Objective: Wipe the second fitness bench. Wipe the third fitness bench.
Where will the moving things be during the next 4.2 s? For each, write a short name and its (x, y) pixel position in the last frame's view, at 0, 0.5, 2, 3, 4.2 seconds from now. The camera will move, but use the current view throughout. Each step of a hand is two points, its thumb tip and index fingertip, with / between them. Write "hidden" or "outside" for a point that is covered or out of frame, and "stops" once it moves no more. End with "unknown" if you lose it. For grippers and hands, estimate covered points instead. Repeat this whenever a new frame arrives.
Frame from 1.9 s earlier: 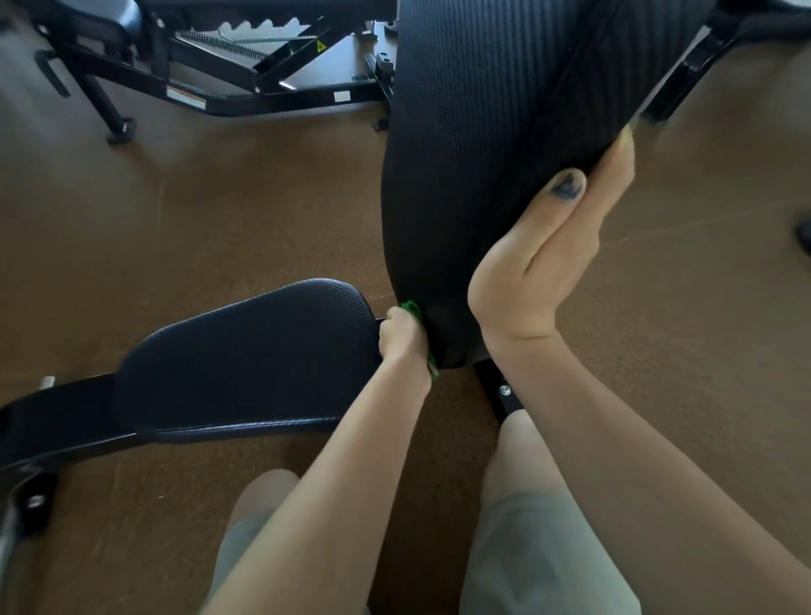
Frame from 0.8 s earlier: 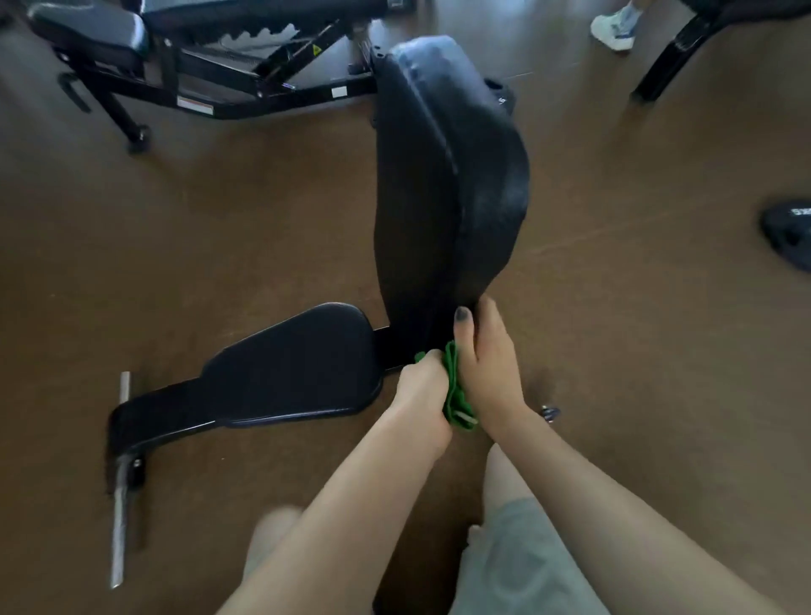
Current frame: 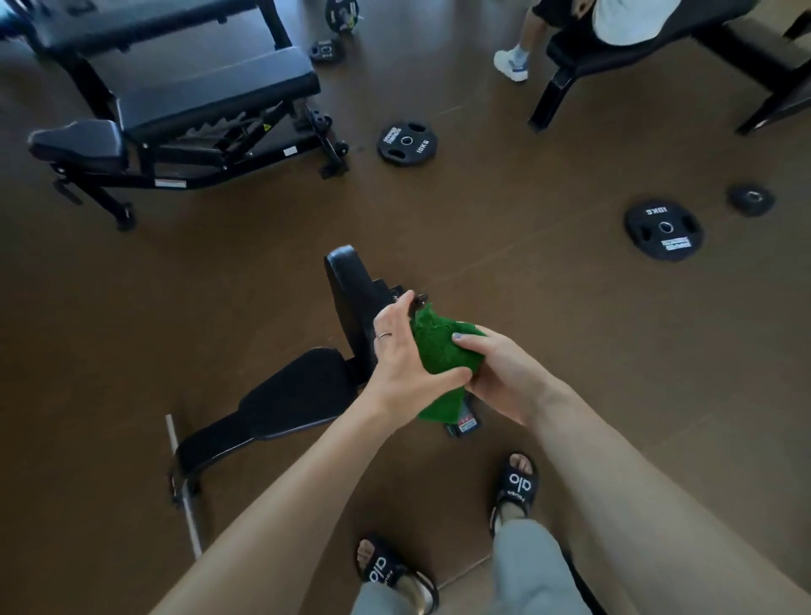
green cleaning cloth: (444, 359) (557, 256) outside outside (289, 66)
left hand: (467, 369)/(415, 294) (563, 249)/(549, 245) outside outside (266, 73)/(260, 68)
right hand: (455, 341)/(440, 333) (595, 251)/(572, 213) outside outside (283, 68)/(285, 59)

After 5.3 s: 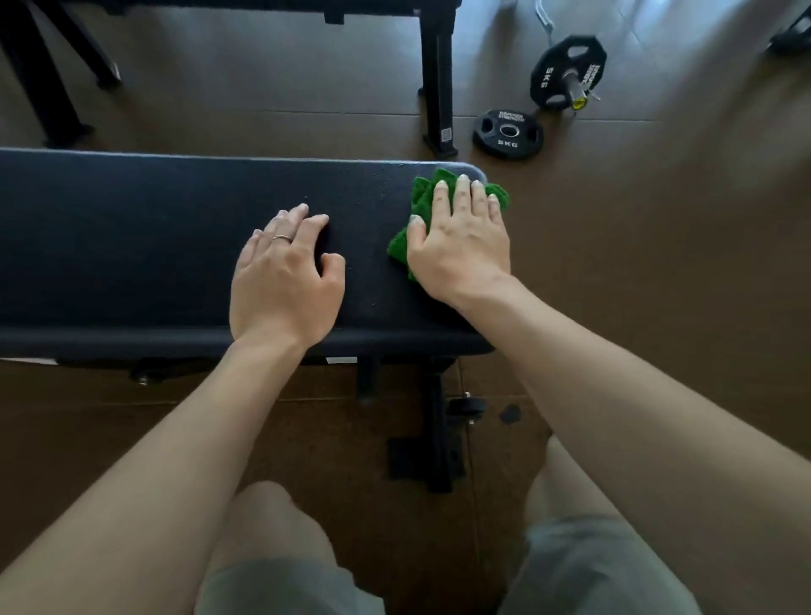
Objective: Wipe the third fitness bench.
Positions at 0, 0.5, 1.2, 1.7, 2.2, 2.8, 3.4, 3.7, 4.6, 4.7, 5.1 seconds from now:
green cleaning cloth: (444, 218) (437, 200) (447, 195) (464, 212) (457, 197) (352, 192) (411, 219) (393, 266) (387, 245) (409, 273) (398, 218)
left hand: (324, 247)/(316, 212) (316, 251)/(317, 213) (315, 253)/(315, 216) (321, 253)/(314, 219) (321, 254)/(313, 220) (319, 253)/(311, 219) (318, 252)/(313, 218) (305, 245)/(313, 217) stops
right hand: (419, 216)/(447, 181) (420, 197)/(436, 164) (436, 191)/(450, 159) (470, 200)/(492, 180) (454, 182)/(478, 164) (342, 186)/(334, 162) (395, 213)/(389, 181) (377, 281)/(370, 245) (365, 252)/(364, 210) (392, 292)/(384, 246) (373, 214)/(375, 178)

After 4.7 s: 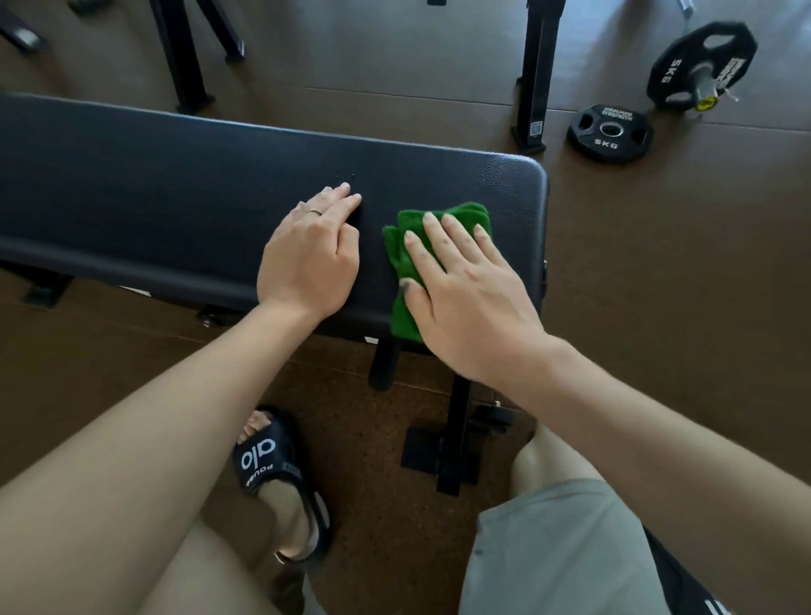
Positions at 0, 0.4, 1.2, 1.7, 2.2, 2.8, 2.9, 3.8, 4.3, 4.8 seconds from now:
green cleaning cloth: (435, 262) (440, 206) (347, 201) (358, 186) (278, 210) (285, 173) (273, 168) (382, 178) (280, 254) (193, 206)
left hand: (340, 221)/(353, 193) (341, 218)/(353, 192) (242, 207)/(240, 200) (239, 207)/(242, 201) (215, 197)/(237, 199) (215, 191)/(229, 164) (216, 192)/(228, 167) (212, 195)/(230, 173) (134, 175)/(146, 153) (111, 173)/(138, 161)
right hand: (410, 278)/(416, 232) (414, 198)/(425, 162) (315, 200)/(343, 168) (326, 178)/(353, 149) (246, 208)/(273, 178) (255, 156)/(273, 128) (242, 157)/(255, 132) (359, 165)/(376, 138) (253, 274)/(273, 233) (151, 220)/(182, 180)

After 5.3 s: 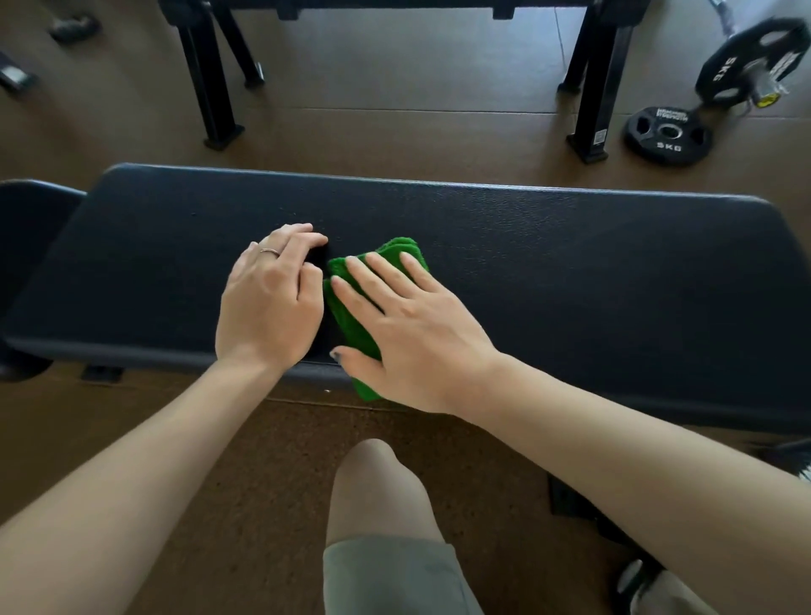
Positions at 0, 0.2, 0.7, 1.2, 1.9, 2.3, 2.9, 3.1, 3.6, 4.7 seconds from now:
green cleaning cloth: (374, 309) (421, 335) (382, 328) (397, 256) (411, 219) (451, 213) (424, 292) (414, 263) (380, 243) (358, 274)
left hand: (303, 261)/(322, 241) (299, 264)/(319, 239) (300, 265)/(320, 241) (305, 263)/(320, 238) (295, 261)/(314, 236) (308, 260)/(317, 241) (309, 265)/(316, 242) (307, 264)/(318, 241) (303, 262)/(317, 240) (258, 255)/(268, 243)
right hand: (341, 342)/(346, 272) (420, 395)/(397, 319) (382, 391)/(369, 309) (370, 257)/(373, 210) (391, 211)/(393, 177) (421, 208)/(439, 172) (398, 287)/(399, 238) (379, 268)/(390, 218) (355, 240)/(355, 195) (329, 273)/(312, 231)

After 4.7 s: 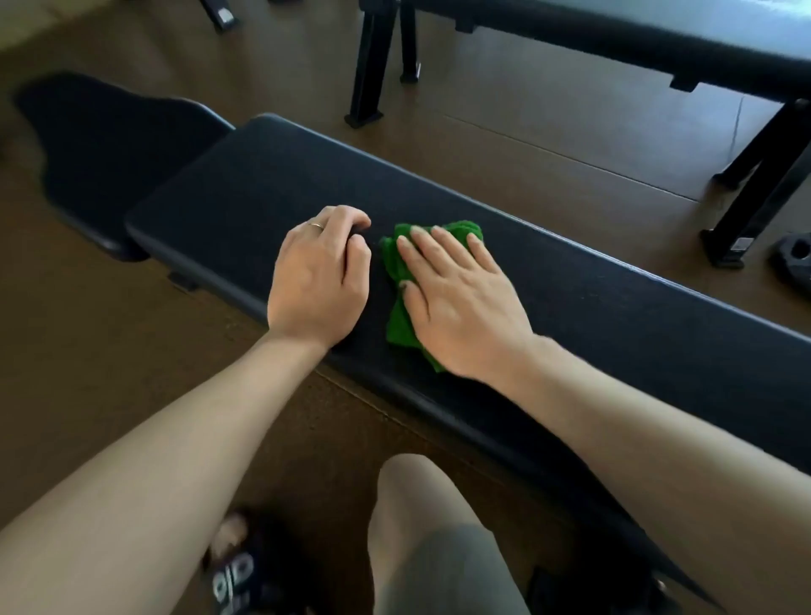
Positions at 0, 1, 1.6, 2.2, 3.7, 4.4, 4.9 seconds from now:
green cleaning cloth: (431, 287) (331, 299) (366, 331) (314, 302) (421, 207) (334, 198) (295, 274)
left hand: (350, 233)/(362, 226) (253, 220)/(271, 228) (219, 202)/(248, 215) (189, 193)/(209, 187) (185, 195)/(205, 188) (183, 210)/(208, 201) (186, 212)/(208, 202)
right hand: (405, 275)/(406, 229) (307, 327)/(306, 272) (355, 372)/(343, 307) (311, 348)/(293, 282) (410, 181)/(436, 177) (304, 194)/(314, 159) (267, 295)/(265, 243)

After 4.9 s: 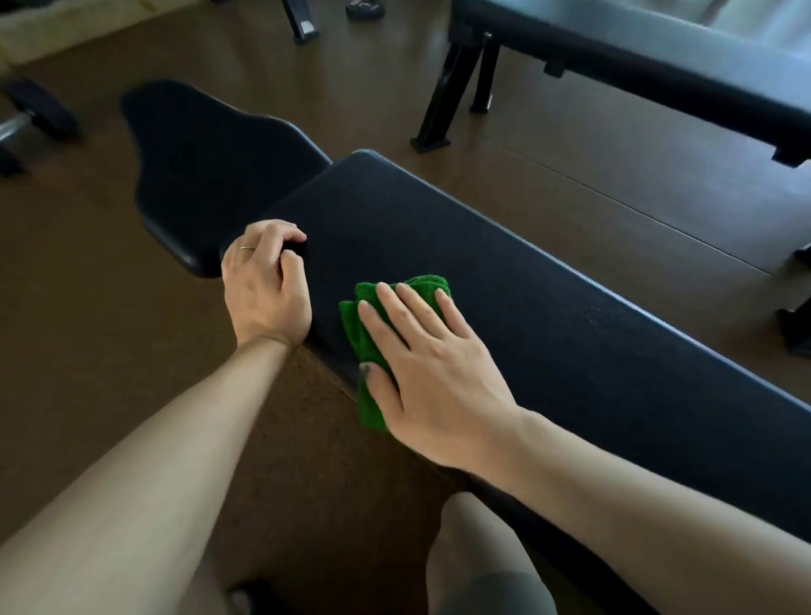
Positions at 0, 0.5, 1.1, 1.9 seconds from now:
green cleaning cloth: (393, 342) (360, 315) (301, 240) (248, 239)
left hand: (283, 256)/(302, 244) (282, 253)/(306, 247) (242, 213)/(275, 213) (208, 236)/(262, 237)
right hand: (365, 365)/(363, 303) (328, 328)/(345, 275) (270, 229)/(290, 195) (228, 270)/(234, 222)

